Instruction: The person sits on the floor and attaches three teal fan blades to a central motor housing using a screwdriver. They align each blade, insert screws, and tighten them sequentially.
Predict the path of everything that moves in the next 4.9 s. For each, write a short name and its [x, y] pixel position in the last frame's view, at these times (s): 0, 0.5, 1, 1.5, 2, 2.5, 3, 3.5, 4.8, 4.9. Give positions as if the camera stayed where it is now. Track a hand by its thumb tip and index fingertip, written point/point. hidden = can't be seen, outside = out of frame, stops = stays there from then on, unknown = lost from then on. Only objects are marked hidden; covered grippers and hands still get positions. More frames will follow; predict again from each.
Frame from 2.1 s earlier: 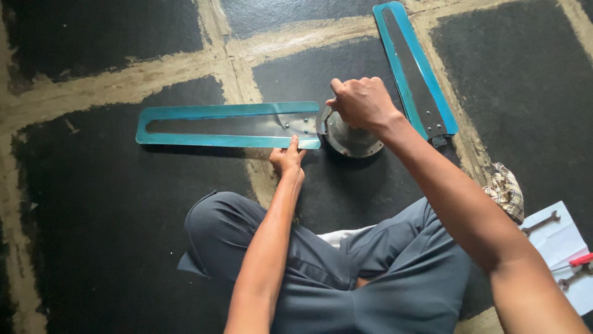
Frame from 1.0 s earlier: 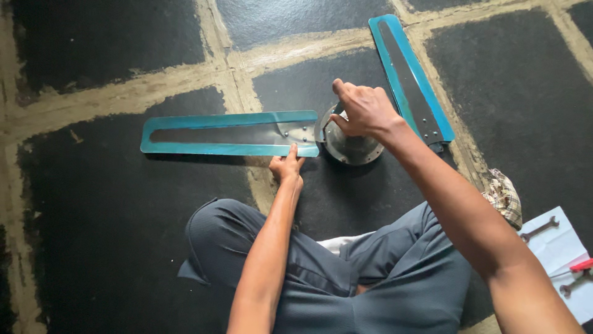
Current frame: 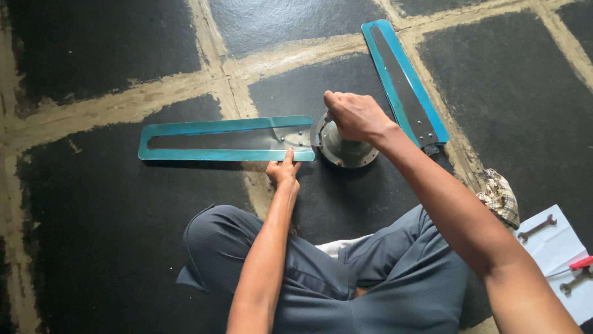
right hand: [328, 115]/[334, 104] [333, 115]/[329, 99] [326, 114]/[341, 104] [329, 111]/[337, 102] [341, 113]/[339, 101] [334, 110]/[348, 101] [341, 117]/[347, 109] [342, 118]/[352, 105] [328, 116]/[340, 105] [329, 122]/[338, 104]

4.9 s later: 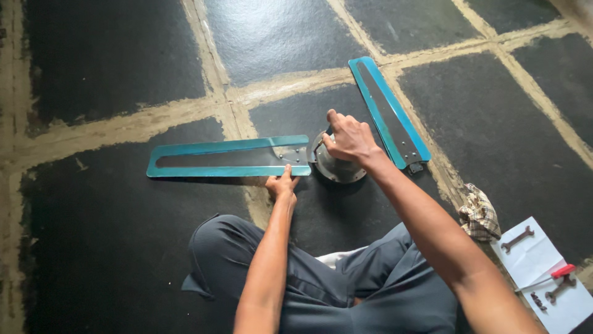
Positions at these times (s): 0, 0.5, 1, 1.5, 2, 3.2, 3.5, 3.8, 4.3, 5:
right hand: [324, 135]/[333, 120] [328, 133]/[329, 125] [317, 128]/[328, 117] [327, 129]/[333, 123] [334, 134]/[338, 120] [327, 133]/[340, 127] [332, 135]/[335, 125] [330, 133]/[339, 125] [343, 136]/[347, 122] [337, 134]/[348, 125]

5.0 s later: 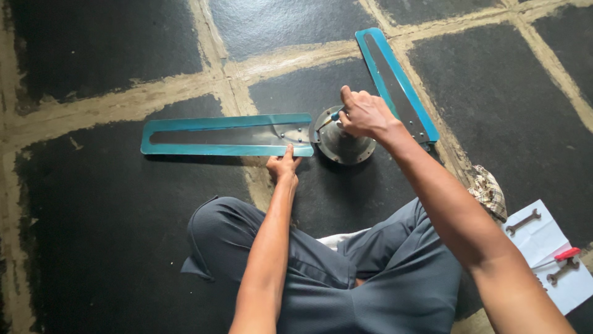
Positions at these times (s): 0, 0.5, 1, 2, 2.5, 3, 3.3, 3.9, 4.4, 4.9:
left hand: [291, 146]/[289, 148] [290, 145]/[288, 148] [291, 146]/[289, 148] [292, 146]/[289, 150] [292, 146]/[290, 149] [292, 145]/[290, 149] [292, 146]/[290, 149] [291, 146]/[289, 149] [330, 153]/[326, 152] [332, 151]/[324, 143]
right hand: [340, 112]/[352, 102] [330, 111]/[341, 105] [339, 112]/[340, 102] [329, 110]/[339, 101] [327, 112]/[336, 105] [328, 113]/[336, 106] [321, 115]/[330, 108] [332, 110]/[338, 104] [330, 107]/[333, 102] [338, 111]/[332, 106]

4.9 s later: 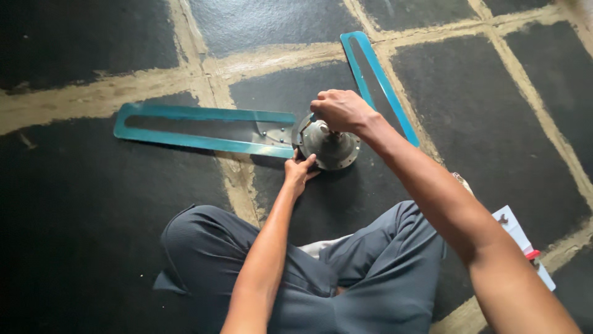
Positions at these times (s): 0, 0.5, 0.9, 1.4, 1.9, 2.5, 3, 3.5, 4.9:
teal fan blade: [206, 128] [206, 122] [204, 125] [205, 125] [204, 126] [204, 122] [200, 123] [213, 113] [213, 113]
blue-handled screwdriver: [314, 117] [311, 118] [309, 119] [308, 120] [304, 121] [322, 117] [329, 136] [349, 159] [489, 264]
left hand: [314, 156]/[306, 147] [317, 156]/[312, 148] [315, 157]/[308, 149] [315, 160]/[309, 149] [314, 159]/[308, 148] [312, 160]/[305, 149] [307, 159]/[302, 151] [306, 164]/[303, 161] [448, 239]/[450, 238]
right hand: [325, 118]/[320, 113] [323, 116]/[318, 115] [319, 119]/[317, 114] [321, 119]/[318, 113] [318, 120]/[317, 118] [330, 118]/[335, 112] [347, 138]/[347, 140] [357, 168]/[348, 172] [485, 272]/[482, 268]

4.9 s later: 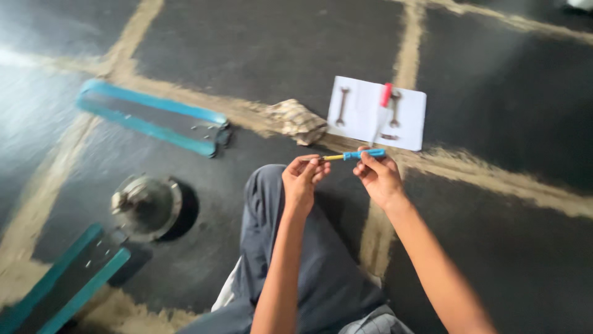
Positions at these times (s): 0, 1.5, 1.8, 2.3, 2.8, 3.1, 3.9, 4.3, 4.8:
blue-handled screwdriver: [350, 156] [369, 110] stops
red-handled screwdriver: [384, 105] [384, 105] [384, 110] [383, 116] [348, 150] [343, 146] [341, 144] [303, 132] [51, 259]
small metal screw: hidden hidden hidden hidden hidden hidden [390, 149] [365, 146] [229, 181]
left hand: [314, 160]/[317, 157] [338, 167]/[332, 164] [337, 168]/[332, 165] [340, 169]/[338, 165] [340, 172]/[345, 177] [334, 172]/[341, 172] [334, 171]/[340, 170] [313, 161]/[321, 157] [136, 237]/[148, 228]
right hand: [366, 154]/[363, 151] [376, 110]/[387, 110] [375, 119]/[384, 121] [373, 127]/[375, 131] [337, 160]/[340, 164] [383, 145]/[383, 147] [389, 149]/[393, 146] [366, 148]/[371, 145] [232, 178]/[232, 170]

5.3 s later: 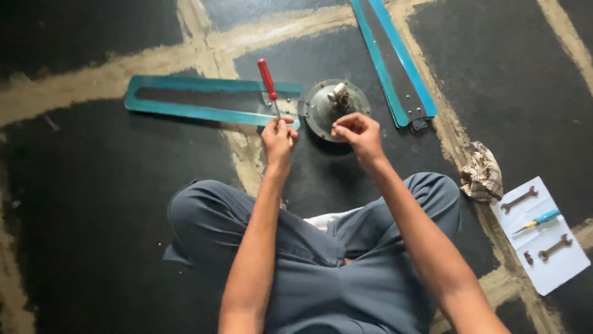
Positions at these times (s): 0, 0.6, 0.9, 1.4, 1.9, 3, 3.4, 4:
teal fan blade: [214, 100] [224, 99] [225, 102] [223, 102] [221, 102] [223, 104] stops
red-handled screwdriver: [273, 96] [253, 117] [252, 123] [251, 119] [252, 118] stops
small metal screw: [335, 128] [323, 111] [326, 113] [326, 115] [327, 114] [327, 120] [325, 118] [317, 107]
left hand: [282, 120]/[291, 121] [283, 122]/[279, 130] [285, 125]/[279, 134] [288, 127]/[277, 131] stops
right hand: [337, 129]/[338, 124] [327, 114]/[325, 110] [329, 115]/[327, 111] [330, 117]/[328, 113] [331, 116]/[330, 113] [329, 122]/[331, 118] [328, 120]/[328, 116] [323, 107]/[318, 103]

